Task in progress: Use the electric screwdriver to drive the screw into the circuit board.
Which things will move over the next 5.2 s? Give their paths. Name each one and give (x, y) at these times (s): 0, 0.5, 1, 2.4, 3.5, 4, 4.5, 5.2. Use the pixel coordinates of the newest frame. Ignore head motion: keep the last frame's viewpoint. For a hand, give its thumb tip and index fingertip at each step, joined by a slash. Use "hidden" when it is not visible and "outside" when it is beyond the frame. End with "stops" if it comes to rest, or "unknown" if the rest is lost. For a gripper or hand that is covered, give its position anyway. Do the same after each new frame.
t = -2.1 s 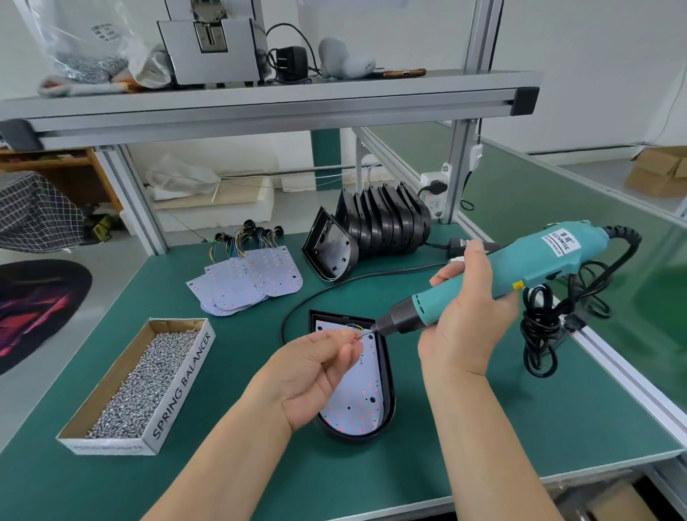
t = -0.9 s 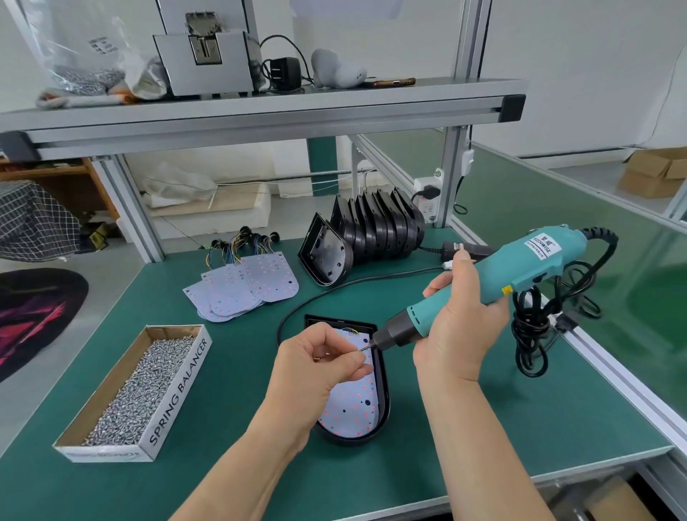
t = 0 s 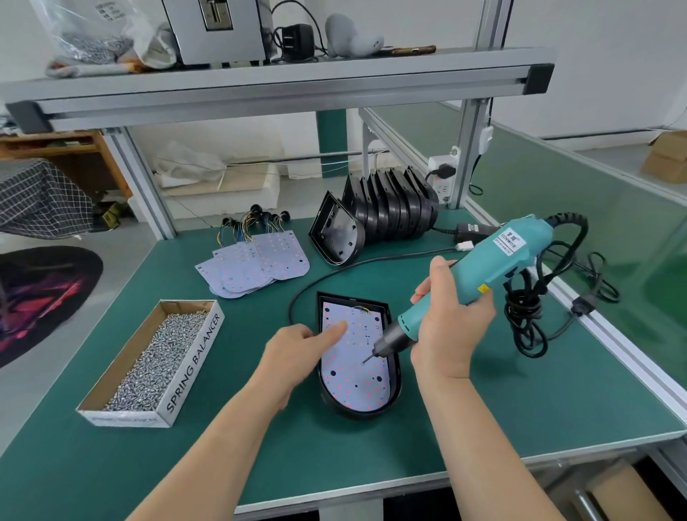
teal electric screwdriver: (472, 277) (461, 288) (455, 293) (418, 282) (472, 238) (467, 240) (474, 237) (485, 244)
left hand: (344, 321)/(312, 348) (338, 330)/(313, 354) (344, 348)/(329, 354) (342, 347)/(331, 354) (302, 327)/(314, 335) (327, 350)/(346, 357) (332, 328)/(338, 353) (341, 328)/(346, 359)
right hand: (438, 260)/(442, 273) (425, 272)/(430, 281) (420, 279)/(424, 288) (381, 282)/(389, 297) (442, 208)/(439, 231) (432, 212)/(432, 236) (438, 210)/(438, 231) (449, 214)/(450, 235)

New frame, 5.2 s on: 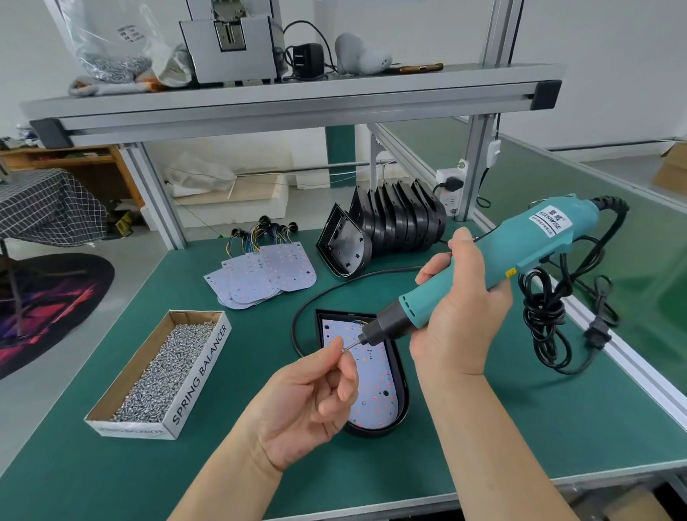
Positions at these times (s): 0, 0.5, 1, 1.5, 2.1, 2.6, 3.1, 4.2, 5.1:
teal electric screwdriver: (492, 262) (492, 265) (485, 267) (405, 239) (381, 239) (376, 241) (364, 247) (464, 319) (468, 322)
black casing with fitted circuit board: (370, 373) (370, 373) (370, 373) (362, 376) (362, 379) (361, 378) (358, 380) (358, 383) (370, 373)
left hand: (347, 344)/(351, 375) (347, 347)/(361, 373) (356, 351)/(369, 361) (340, 344)/(320, 348) (339, 345)/(322, 347) (338, 344)/(322, 346) (337, 344)/(319, 347) (326, 334)/(324, 341) (340, 306)/(337, 326)
right hand: (455, 232)/(456, 253) (454, 237)/(456, 258) (453, 239)/(456, 254) (381, 228)/(386, 242) (355, 233)/(362, 246) (351, 237)/(358, 251) (339, 247)/(349, 264) (446, 299)/(469, 306) (390, 313)/(420, 317)

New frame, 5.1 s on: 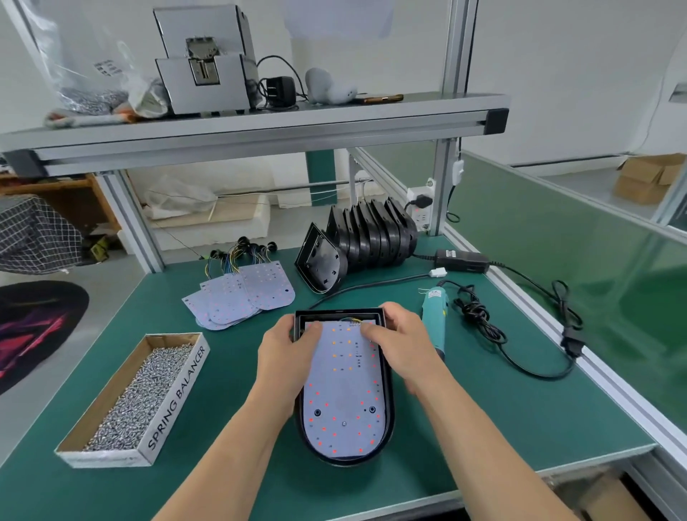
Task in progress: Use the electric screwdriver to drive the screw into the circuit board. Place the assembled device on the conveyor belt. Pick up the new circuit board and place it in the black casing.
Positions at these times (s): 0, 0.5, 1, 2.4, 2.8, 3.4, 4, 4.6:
black casing with fitted circuit board: (343, 385) (308, 338) (275, 295) hidden hidden hidden hidden hidden
black plastic casing: (320, 260) (320, 260) (320, 260) (320, 260) (320, 260) (320, 260) (315, 280) (324, 344)
right hand: (363, 325)/(390, 328) (401, 342)/(381, 287) (343, 294)/(346, 310) unknown

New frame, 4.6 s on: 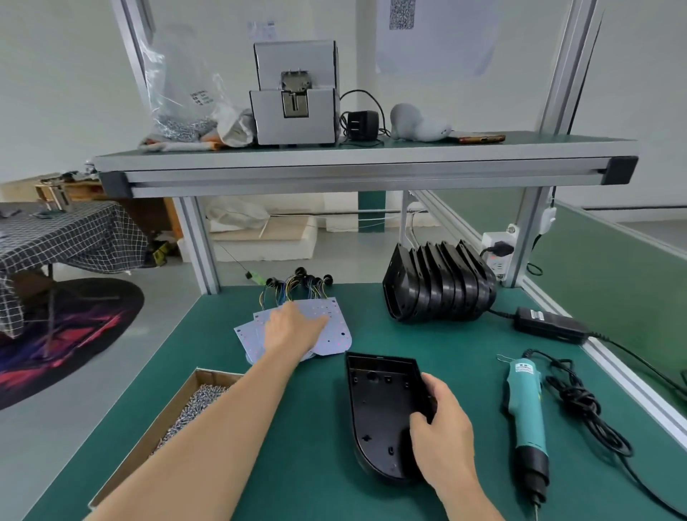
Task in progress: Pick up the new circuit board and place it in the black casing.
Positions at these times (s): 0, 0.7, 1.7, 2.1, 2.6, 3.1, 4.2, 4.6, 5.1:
black plastic casing: (389, 416) (386, 416) (397, 471) (397, 471) (408, 476) (400, 471) (410, 481) (408, 468) (393, 439)
white LED circuit board with cable: (322, 327) (323, 321) (305, 277) (308, 260) (345, 390) (337, 390) (337, 392) (332, 378) (329, 378)
left hand: (318, 319)/(305, 325) (319, 326)/(321, 319) (314, 322)/(315, 281) (302, 292)/(318, 273) (344, 412)/(355, 406) (338, 410)/(357, 404) (325, 403)/(345, 383) (320, 395)/(338, 365) (318, 396)/(335, 369)
right hand: (421, 421)/(417, 373) (418, 418)/(412, 375) (390, 348)/(427, 281) (428, 327)/(420, 343) (455, 332)/(440, 340) (452, 368)/(445, 367) (456, 321)/(456, 346) (445, 346)/(422, 299) (423, 375)/(412, 378)

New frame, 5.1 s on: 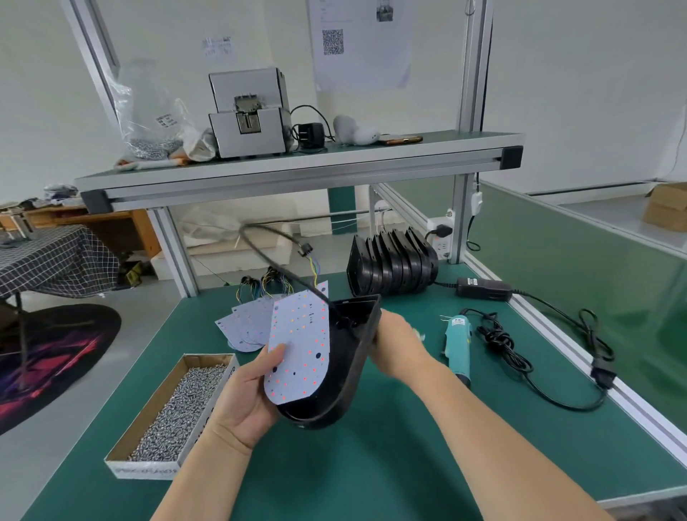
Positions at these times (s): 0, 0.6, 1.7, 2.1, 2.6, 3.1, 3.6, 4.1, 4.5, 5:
black plastic casing: (337, 360) (301, 344) (338, 370) (340, 376) (353, 380) (370, 380) (356, 380) (365, 396) (361, 392) (344, 376)
white LED circuit board with cable: (298, 344) (265, 339) (292, 367) (290, 366) (302, 361) (318, 369) (308, 374) (317, 387) (315, 384) (301, 374)
left hand: (286, 349)/(300, 331) (256, 345)/(268, 328) (276, 369)/(296, 353) (272, 354)/(293, 346) (280, 347)/(305, 340) (300, 348)/(318, 342) (288, 352)/(309, 351) (296, 362)/(316, 377) (296, 361)/(315, 368) (278, 352)/(300, 353)
right hand: (372, 330)/(365, 334) (464, 339)/(458, 332) (349, 280)/(349, 275) (339, 321)/(341, 324) (332, 314)/(340, 284) (361, 314)/(360, 314) (338, 320)/(346, 328) (345, 346)/(351, 351) (342, 341)/(342, 347) (372, 282)/(355, 328)

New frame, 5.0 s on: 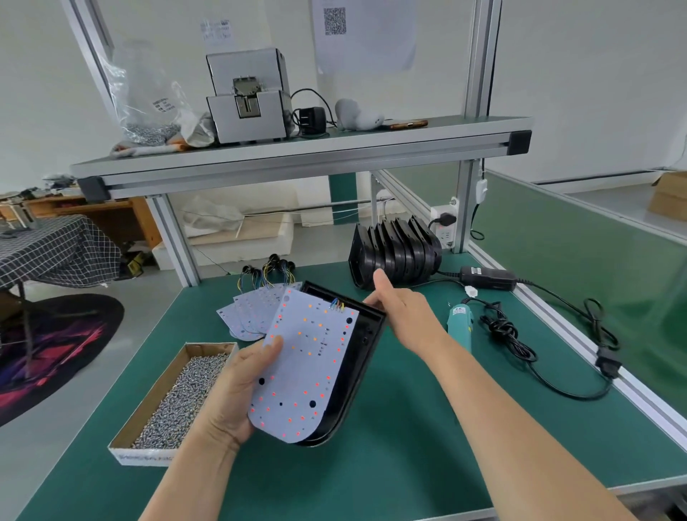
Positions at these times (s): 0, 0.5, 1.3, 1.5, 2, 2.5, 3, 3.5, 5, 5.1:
black plastic casing: (348, 365) (356, 364) (330, 361) (331, 368) (345, 380) (339, 380) (338, 374) (327, 387) (334, 424) (334, 425)
white LED circuit board with cable: (304, 363) (316, 358) (329, 360) (331, 366) (341, 381) (337, 379) (337, 373) (327, 391) hidden hidden
left hand: (280, 341)/(302, 342) (288, 328)/(314, 339) (305, 344)/(313, 330) (304, 351)/(318, 331) (322, 333)/(328, 328) (325, 330)/(317, 342) (330, 341)/(319, 315) (300, 357)/(293, 337) (321, 394)/(326, 387) (319, 393)/(330, 384)
right hand: (375, 271)/(358, 318) (346, 300)/(350, 298) (355, 307)/(360, 269) (379, 327)/(358, 286) (365, 349)/(370, 358) (364, 331)/(378, 340) (366, 328)/(373, 334) (374, 355)/(351, 316) (323, 375)/(334, 389) (319, 376)/(331, 389)

